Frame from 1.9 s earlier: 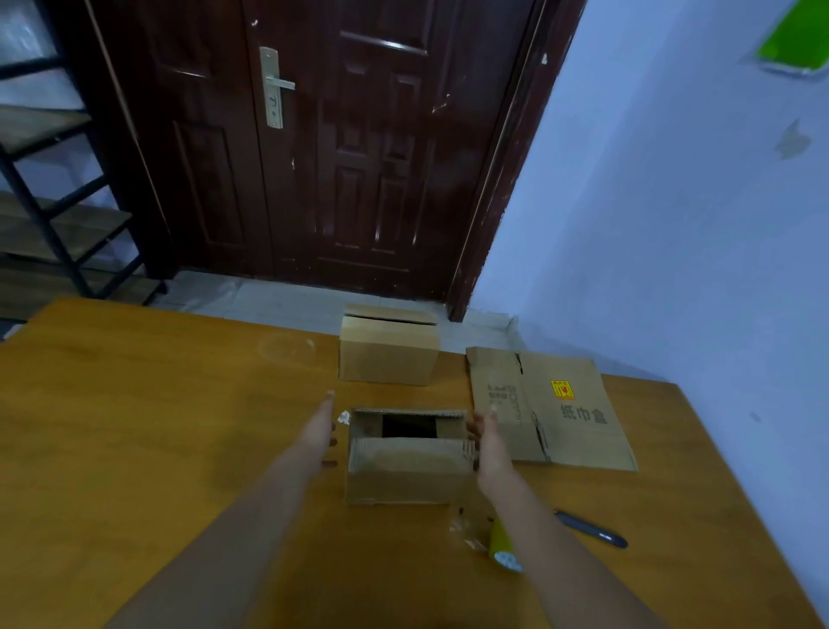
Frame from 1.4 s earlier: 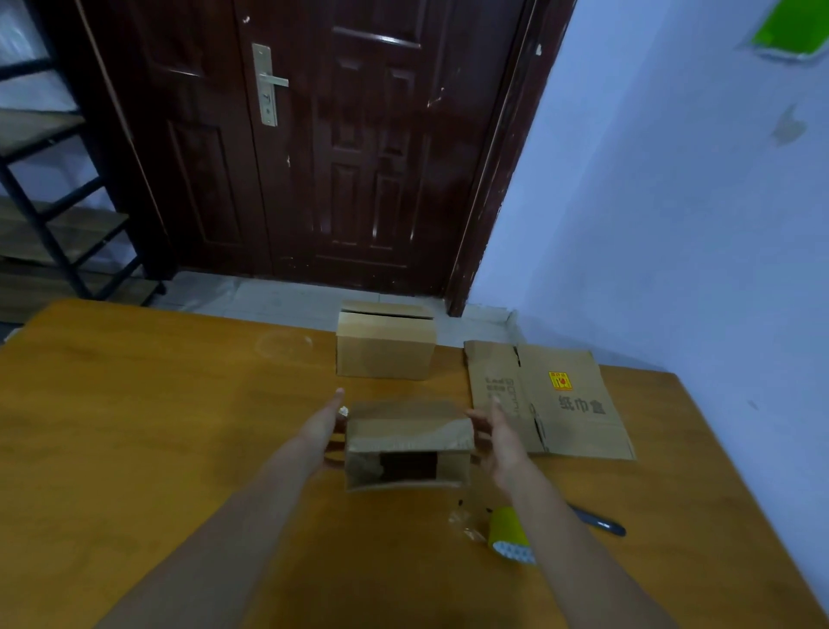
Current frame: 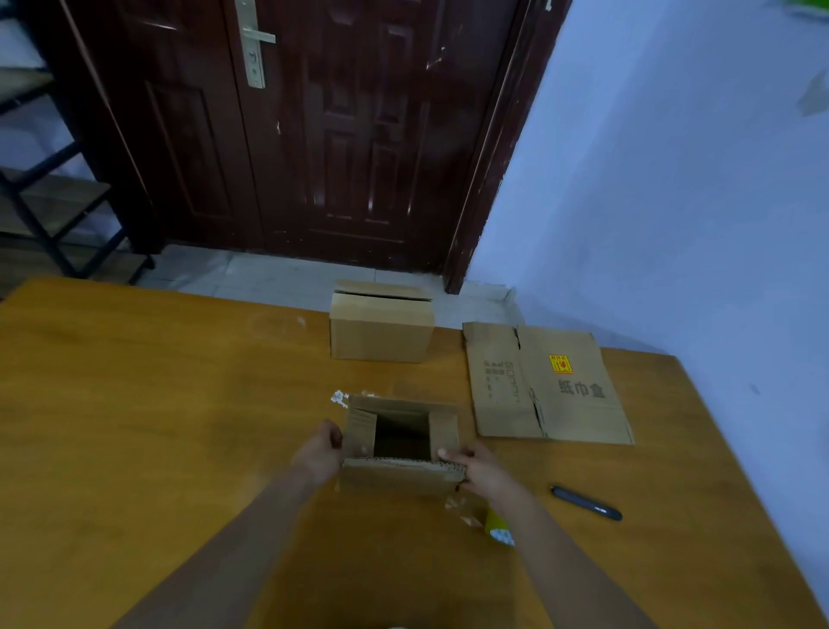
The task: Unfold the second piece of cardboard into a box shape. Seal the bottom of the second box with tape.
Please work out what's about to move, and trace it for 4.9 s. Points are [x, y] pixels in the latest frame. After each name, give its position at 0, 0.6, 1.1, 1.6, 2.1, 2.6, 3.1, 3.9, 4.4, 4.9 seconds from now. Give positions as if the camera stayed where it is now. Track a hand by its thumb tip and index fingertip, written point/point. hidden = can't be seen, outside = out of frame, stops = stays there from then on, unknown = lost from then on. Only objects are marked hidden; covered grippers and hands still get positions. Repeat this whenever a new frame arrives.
yellow roll of clear tape: [503, 525] [503, 525] [503, 525] [521, 520] [515, 530] [552, 517] [584, 474] [518, 412] [554, 344] [545, 363]
left hand: [363, 448]/[337, 447] [341, 408]/[347, 426] [388, 441]/[391, 421] [391, 439]/[389, 433] [388, 437]/[386, 430] [392, 419]/[390, 413] [486, 401]/[478, 423] [418, 344]/[421, 358] [418, 348]/[427, 358] [406, 355]/[413, 361]
right hand: [435, 449]/[453, 452] [419, 436]/[451, 387] [437, 437]/[440, 417] [479, 495]/[489, 504] [475, 503]/[473, 507] [486, 485]/[503, 494] [496, 439]/[512, 441] [486, 383]/[473, 354] [498, 368]/[506, 343] [505, 364]/[495, 320]

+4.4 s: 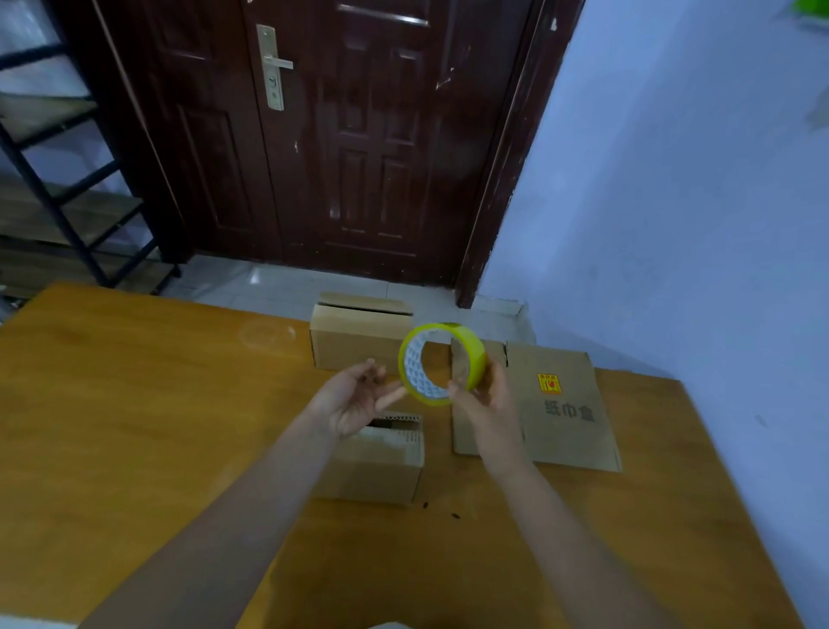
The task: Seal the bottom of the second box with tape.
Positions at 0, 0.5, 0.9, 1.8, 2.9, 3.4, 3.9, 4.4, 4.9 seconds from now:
yellow roll of clear tape: [440, 363] [449, 383] [489, 390] [489, 424] [428, 439] [427, 445] [431, 448] [431, 451] [424, 448]
left hand: [375, 362]/[379, 371] [365, 368]/[369, 374] [341, 377]/[346, 385] [307, 422]/[314, 428] [282, 424]/[269, 442] [279, 411]/[282, 420] [266, 422]/[268, 434] [279, 435]/[280, 443] [306, 446]/[306, 455]
right hand: [440, 385]/[454, 359] [458, 381]/[451, 337] [502, 386]/[508, 360] [535, 473]/[492, 417] [487, 482]/[443, 435] [482, 498]/[442, 446] [485, 507]/[445, 454] [481, 499]/[441, 448] [470, 487]/[435, 435]

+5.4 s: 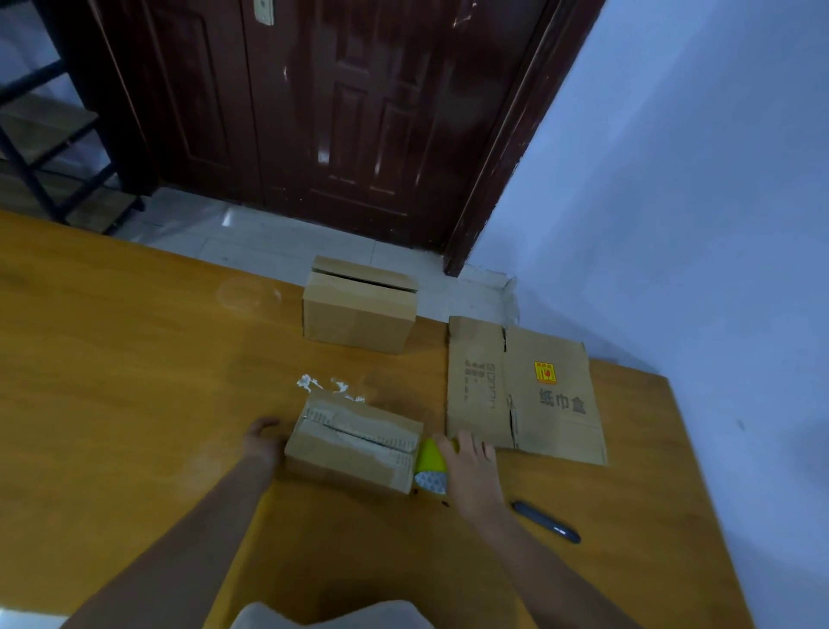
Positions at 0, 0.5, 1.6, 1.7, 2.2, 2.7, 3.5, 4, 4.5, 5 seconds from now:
small brown cardboard box: [354, 445] [346, 431] [360, 417] [360, 420] [359, 420] [374, 425] [368, 425] stops
yellow roll of clear tape: [434, 466] [408, 473] [421, 495] [420, 497] [434, 519] stops
black utility knife: [545, 521] [545, 521] [545, 521] [545, 521] [545, 521] [545, 521] [488, 488] [435, 476] [467, 459] [489, 500]
left hand: [279, 443]/[281, 426] [352, 436]/[344, 410] [364, 411]/[344, 378] [365, 412]/[344, 377] [356, 449]/[366, 429] [434, 494]/[383, 419] stops
right hand: [458, 492]/[437, 438] [422, 491]/[419, 449] [416, 486]/[418, 494] [413, 487]/[417, 499] [411, 493]/[416, 507] [439, 477]/[444, 509] [476, 485]/[468, 468] [430, 470]/[427, 464] [469, 458]/[469, 462] [424, 465]/[428, 451]

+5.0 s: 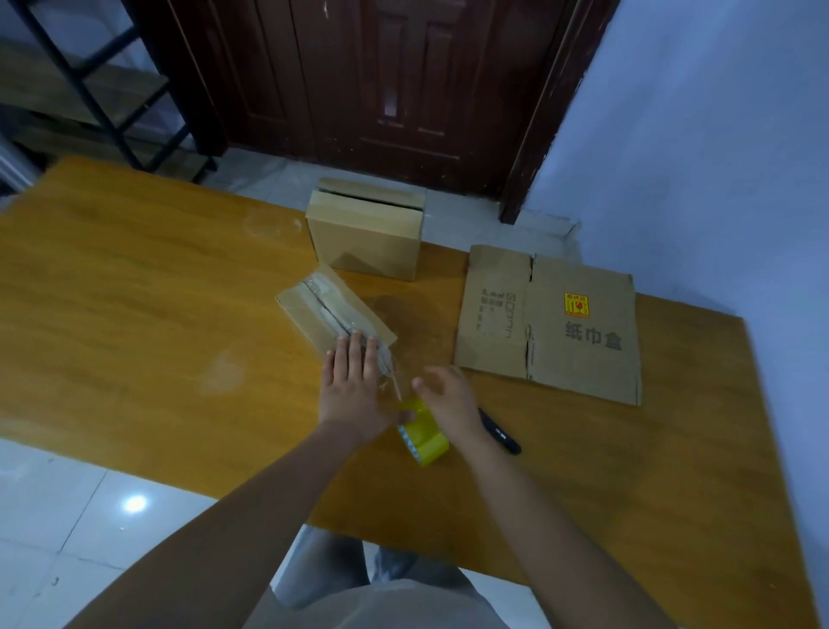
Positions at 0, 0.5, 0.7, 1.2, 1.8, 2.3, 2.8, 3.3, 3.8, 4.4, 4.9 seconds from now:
small brown cardboard box: [337, 324] [342, 327] [342, 325] [345, 327] [334, 349] [341, 378] stops
yellow roll of clear tape: [424, 433] [412, 433] [410, 432] [406, 436] [407, 407] [400, 388] [402, 349] [382, 401] [375, 435] [372, 462] [376, 453]
left hand: [418, 407]/[367, 330] [382, 375]/[358, 352] [386, 365]/[356, 347] [366, 395]/[360, 355] [357, 391]/[371, 338] [412, 326]/[402, 338] [393, 288]/[394, 305] [398, 268]/[384, 289] [397, 295]/[380, 310] [390, 311]/[376, 323] [387, 310]/[379, 321]
right hand: [411, 376]/[422, 368] [406, 390]/[406, 397] [406, 395]/[403, 401] [409, 402]/[406, 402] [422, 358]/[416, 363] [404, 324]/[407, 338] [422, 303]/[429, 332] [374, 336]/[376, 374] [338, 381]/[365, 406] [347, 412]/[352, 441] [363, 410]/[387, 439]

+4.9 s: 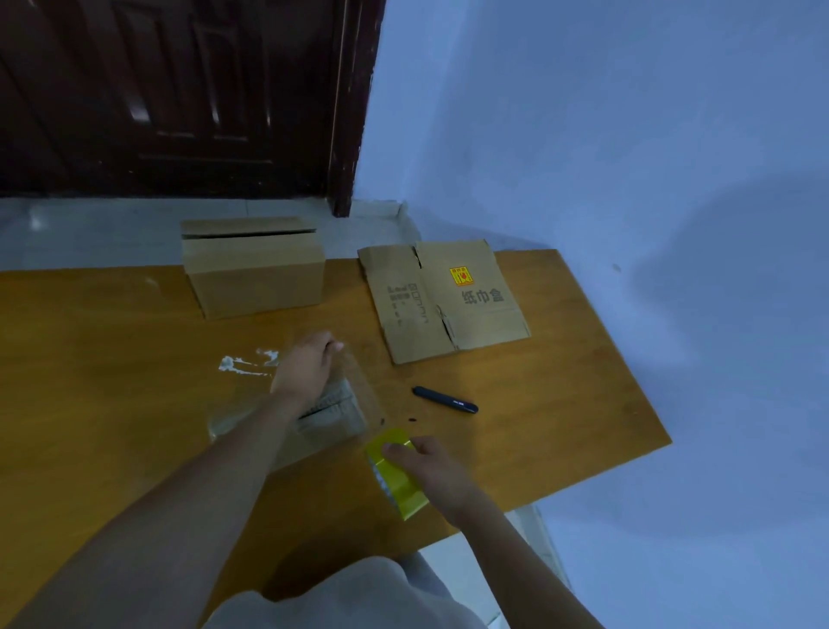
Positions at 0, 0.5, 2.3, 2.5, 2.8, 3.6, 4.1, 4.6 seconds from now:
small brown cardboard box: [295, 425] [295, 425] [295, 425] [295, 425] [282, 397] [275, 394] [276, 390] [275, 387]
yellow roll of clear tape: [399, 473] [395, 477] [383, 465] [383, 462] [366, 441] [354, 435] [360, 445] [367, 471]
right hand: [384, 441]/[400, 456] [375, 450]/[379, 471] [369, 439]/[375, 467] [369, 437]/[367, 453] [351, 421]/[360, 441] [336, 401]/[337, 413] [339, 411]/[341, 428] [346, 445]/[352, 445]

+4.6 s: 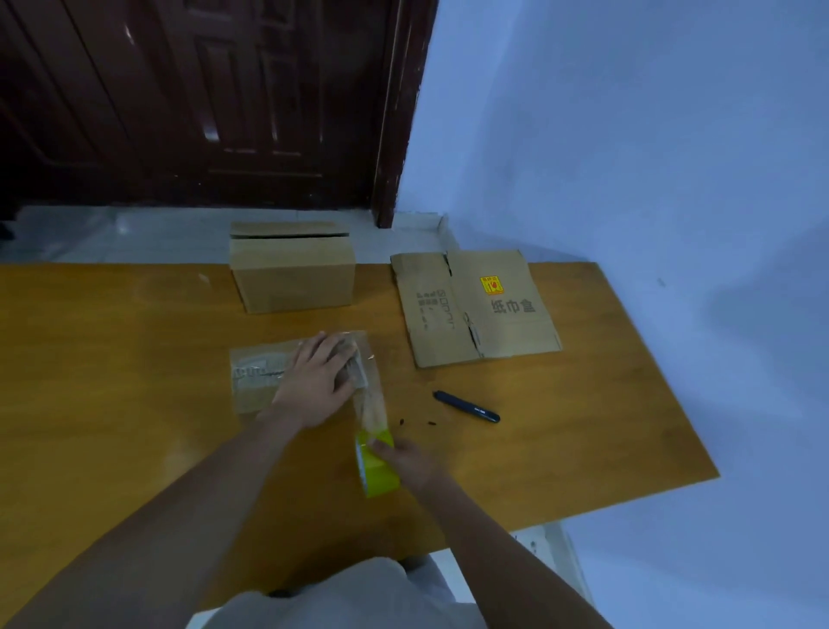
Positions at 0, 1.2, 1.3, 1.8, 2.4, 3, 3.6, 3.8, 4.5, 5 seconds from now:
small brown cardboard box: [301, 377] [302, 364] stops
black utility knife: [466, 406] [466, 406] [466, 406] [466, 406] [460, 408] [403, 407] [441, 412] [445, 422] stops
left hand: [358, 375]/[350, 342] [353, 380]/[350, 334] [347, 385]/[348, 347] [384, 428]/[344, 344] [385, 431]/[349, 342] [384, 439]/[365, 348] [383, 438]/[364, 347] [383, 438]/[364, 347] [383, 416]/[364, 345] [363, 378]/[337, 337]
right hand: [360, 437]/[369, 440] [376, 433]/[380, 457] [378, 431]/[381, 456] [403, 414]/[392, 437] [464, 414]/[470, 415] [401, 407]/[400, 401] [442, 413]/[447, 415] [448, 427]/[454, 428] [380, 413]/[375, 415] [378, 418]/[371, 418]

